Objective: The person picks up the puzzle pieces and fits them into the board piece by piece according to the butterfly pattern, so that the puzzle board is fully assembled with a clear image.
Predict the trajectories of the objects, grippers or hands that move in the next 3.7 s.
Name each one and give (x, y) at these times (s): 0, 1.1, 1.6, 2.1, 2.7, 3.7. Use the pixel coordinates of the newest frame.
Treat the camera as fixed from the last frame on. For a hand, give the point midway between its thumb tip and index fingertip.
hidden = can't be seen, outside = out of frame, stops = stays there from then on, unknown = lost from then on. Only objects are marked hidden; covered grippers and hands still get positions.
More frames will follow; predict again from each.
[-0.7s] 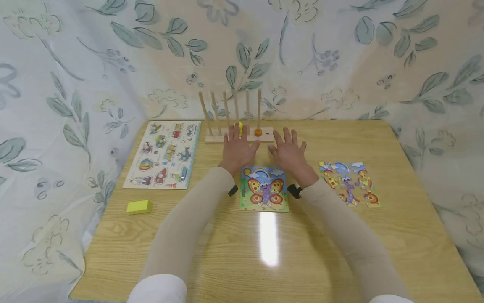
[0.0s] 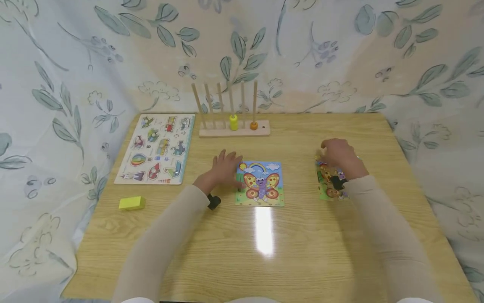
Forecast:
sun corner puzzle piece: hidden hidden (317, 142) (244, 168) stops
rainbow puzzle piece: (336, 162) (336, 162) (336, 162) (336, 162) (336, 162) (319, 145)
right hand: (321, 153) (312, 141) (319, 145) (254, 168) (249, 165) (321, 150)

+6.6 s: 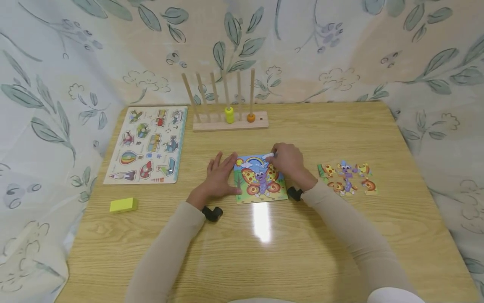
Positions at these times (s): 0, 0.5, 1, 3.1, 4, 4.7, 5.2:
tree and yellow wing puzzle piece: (326, 171) (326, 171) (323, 168) (244, 176) stops
butterfly face puzzle piece: (346, 169) (346, 169) hidden hidden (263, 170) (259, 174) (260, 173)
right hand: (271, 157) (273, 160) (322, 166) unknown

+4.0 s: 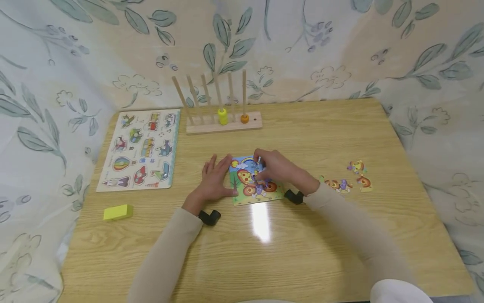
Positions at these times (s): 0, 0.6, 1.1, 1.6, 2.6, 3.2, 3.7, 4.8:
yellow wing edge puzzle piece: (356, 167) (356, 167) (356, 167) (326, 168) (270, 171) stops
grass and red wing puzzle piece: (326, 183) (326, 183) (326, 183) (326, 183) (326, 183) (326, 183) (288, 168) (241, 189)
right hand: (260, 170) (253, 175) (256, 175) (359, 161) (277, 169) (270, 167) (290, 168) (247, 187)

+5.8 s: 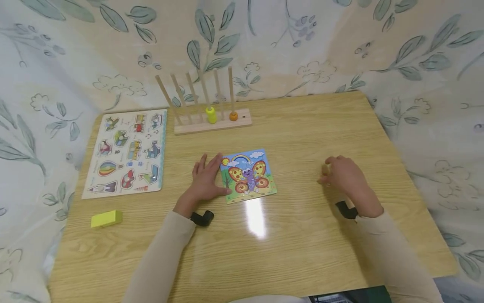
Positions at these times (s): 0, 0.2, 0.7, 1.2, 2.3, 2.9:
butterfly body puzzle piece: (330, 177) (330, 176) (283, 173) (248, 180) (250, 186) (250, 186)
red wing corner puzzle piece: (353, 175) (353, 175) (353, 175) (353, 175) (355, 170) (279, 174)

